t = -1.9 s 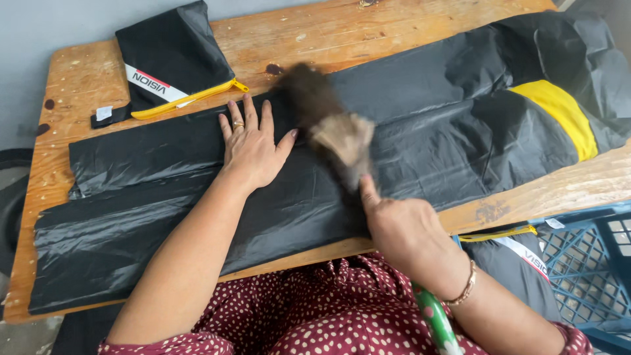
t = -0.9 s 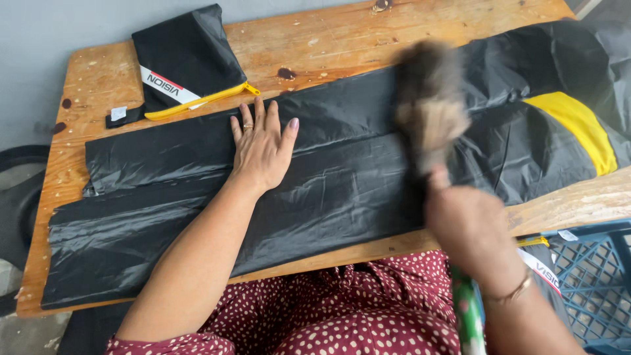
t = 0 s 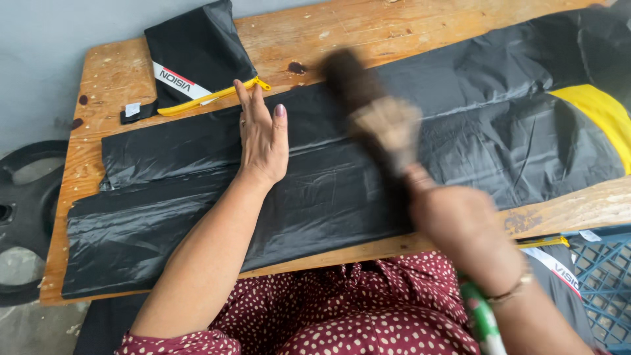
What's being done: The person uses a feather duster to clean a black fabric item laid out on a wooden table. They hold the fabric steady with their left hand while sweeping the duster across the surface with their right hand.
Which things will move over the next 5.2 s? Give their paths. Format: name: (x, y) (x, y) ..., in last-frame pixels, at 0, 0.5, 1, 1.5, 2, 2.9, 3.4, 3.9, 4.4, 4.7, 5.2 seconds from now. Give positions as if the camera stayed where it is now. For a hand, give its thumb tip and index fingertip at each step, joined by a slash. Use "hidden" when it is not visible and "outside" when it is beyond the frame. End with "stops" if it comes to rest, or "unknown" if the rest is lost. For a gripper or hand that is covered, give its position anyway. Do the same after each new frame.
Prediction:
feather duster with green handle: (389, 133) (315, 175) (307, 189) (349, 146) (339, 163) (518, 122) (523, 123) (515, 130) (372, 140) (380, 136) (364, 151)
left hand: (280, 108)/(256, 85) (270, 104)/(253, 84) (252, 102)/(241, 74) (227, 100)/(225, 69) (244, 100)/(240, 72) (317, 152)/(312, 122) (378, 123)/(333, 90) (374, 128)/(343, 97) (330, 96)/(302, 70) (338, 94)/(310, 70) (340, 95)/(314, 71)
right hand: (426, 204)/(408, 164) (374, 245)/(344, 201) (368, 259)/(337, 213) (390, 208)/(377, 176) (388, 240)/(363, 197) (521, 201)/(522, 166) (531, 199)/(531, 170) (532, 218)/(527, 183) (427, 212)/(403, 172) (414, 218)/(397, 174) (395, 220)/(382, 181)

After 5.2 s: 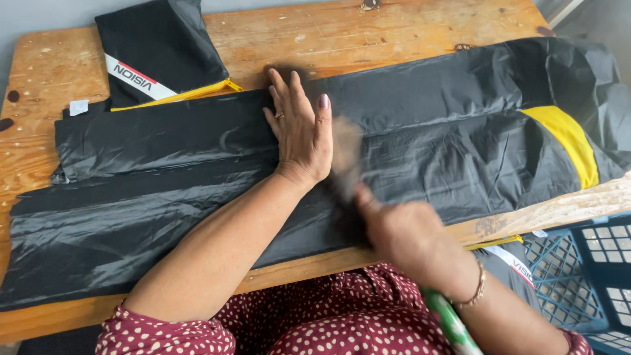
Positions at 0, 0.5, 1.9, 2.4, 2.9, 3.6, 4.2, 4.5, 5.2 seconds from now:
feather duster with green handle: (344, 156) (414, 130) (421, 141) (364, 166) (517, 112) (473, 141) (420, 126) (473, 77) (495, 92)
long black fabric garment with yellow stripe: (330, 187) (330, 187) (330, 187) (330, 187) (354, 170) (341, 168) (333, 163) (334, 159) (330, 154)
left hand: (323, 98)/(294, 73) (325, 97)/(295, 79) (356, 132)/(322, 103) (331, 102)/(295, 83) (381, 160)/(348, 148) (380, 171)/(363, 156) (360, 156)/(373, 172) (362, 159)/(376, 171) (354, 163)/(367, 183)
right hand: (376, 225)/(362, 186) (431, 211)/(425, 174) (461, 220)/(447, 182) (416, 242)/(401, 201) (520, 194)/(522, 157) (523, 218)/(500, 190) (480, 200)/(461, 163) (512, 164)/(503, 123) (520, 178)/(495, 162)

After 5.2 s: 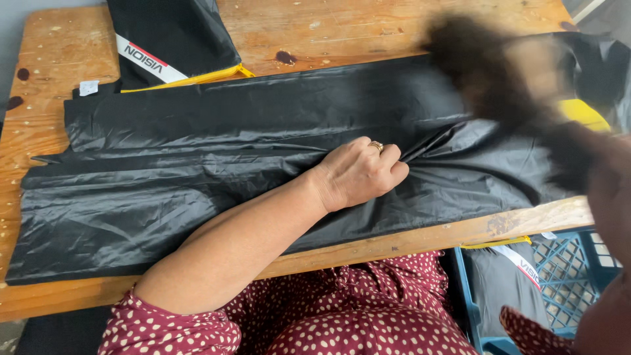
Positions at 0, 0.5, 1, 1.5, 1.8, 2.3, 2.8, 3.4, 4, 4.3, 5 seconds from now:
feather duster with green handle: (518, 84) (395, 101) (395, 56) (467, 52) (435, 124) (456, 78) (454, 88) (464, 80) (460, 81) (459, 85) (354, 178)
long black fabric garment with yellow stripe: (345, 143) (341, 142) (331, 146) (322, 152) (334, 160) (346, 171) (356, 155) (356, 140) (371, 137) stops
left hand: (365, 154)/(379, 176) (374, 154)/(384, 172) (377, 155)/(385, 171) (392, 147)/(369, 129) (371, 138)/(359, 130) (381, 129)/(374, 108) (378, 120)/(349, 133) (369, 113)/(383, 95) (366, 118)/(396, 106) (371, 114)/(370, 110) (385, 100)/(387, 66)
right hand: (539, 174)/(513, 157) (475, 125)/(455, 109) (466, 90)/(451, 77) (530, 106)/(527, 89) (499, 178)/(486, 156) (502, 153)/(498, 124) (487, 150)/(488, 129) (497, 151)/(506, 134) (497, 152)/(508, 133) (497, 154)/(507, 138) (448, 170)/(437, 94)

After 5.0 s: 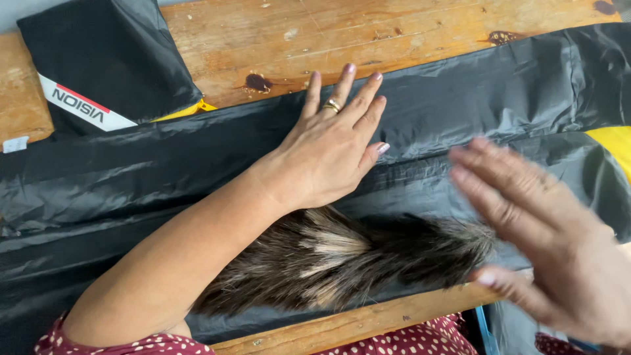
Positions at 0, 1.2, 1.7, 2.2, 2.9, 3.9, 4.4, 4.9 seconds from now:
feather duster with green handle: (350, 256) (350, 256) (350, 256) (396, 273) (432, 157) (368, 156) (496, 96) (393, 228)
long black fabric garment with yellow stripe: (375, 187) (375, 187) (375, 187) (375, 187) (375, 187) (375, 187) (332, 200) (321, 242)
left hand: (384, 146)/(384, 98) (367, 167)/(371, 116) (367, 163)/(369, 113) (371, 164)/(374, 107) (368, 186)/(362, 129) (356, 194)/(340, 137) (321, 137)/(293, 97) (305, 113)/(272, 110)
right hand: (477, 279)/(457, 170) (390, 214)/(380, 142) (468, 165)/(477, 117) (541, 300)/(459, 249) (488, 232)/(472, 182) (432, 222)/(405, 184) (535, 165)/(534, 132) (493, 274)/(460, 242)

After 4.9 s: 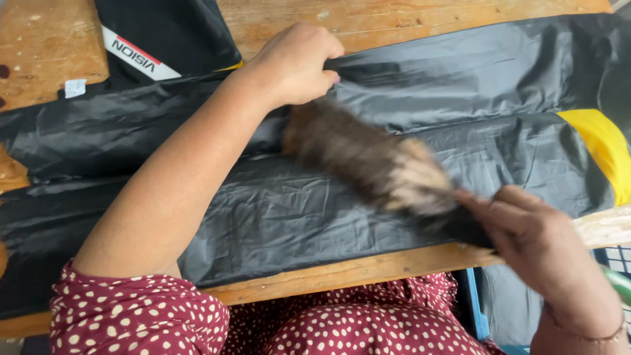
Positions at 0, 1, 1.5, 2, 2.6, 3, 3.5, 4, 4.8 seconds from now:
feather duster with green handle: (404, 176) (358, 171) (310, 210) (510, 70) (315, 14) outside (403, 85) (398, 92) (412, 104)
long black fabric garment with yellow stripe: (340, 187) (284, 171) (318, 135) (326, 117) (349, 116) (340, 115) (327, 157) (330, 159) (326, 165)
left hand: (334, 78)/(309, 69) (329, 76)/(319, 71) (328, 65)/(327, 65) (370, 174)/(345, 130) (376, 167)/(352, 120) (383, 182)/(348, 128) (372, 175)/(346, 147) (378, 187)/(345, 191) (398, 214)/(376, 167)
right hand: (484, 220)/(458, 192) (415, 219)/(393, 193) (390, 225)/(362, 205) (510, 147)/(541, 118) (371, 44)/(372, 36) (389, 27)/(401, 27) (433, 149)/(435, 138) (432, 155)/(446, 164) (440, 169)/(446, 172)

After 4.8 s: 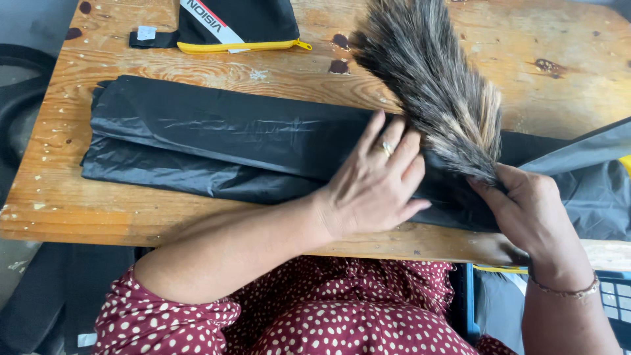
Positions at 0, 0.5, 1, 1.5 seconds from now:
feather duster with green handle: (456, 118) (435, 142) (448, 121) (381, 81)
long black fabric garment with yellow stripe: (365, 158) (362, 169) (349, 162) (334, 153)
left hand: (430, 212)/(418, 162) (404, 191)/(367, 152) (393, 173)/(396, 136) (390, 192)/(391, 184)
right hand: (472, 183)/(477, 187) (447, 202)/(450, 205) (457, 184)/(454, 174) (412, 145)/(418, 86)

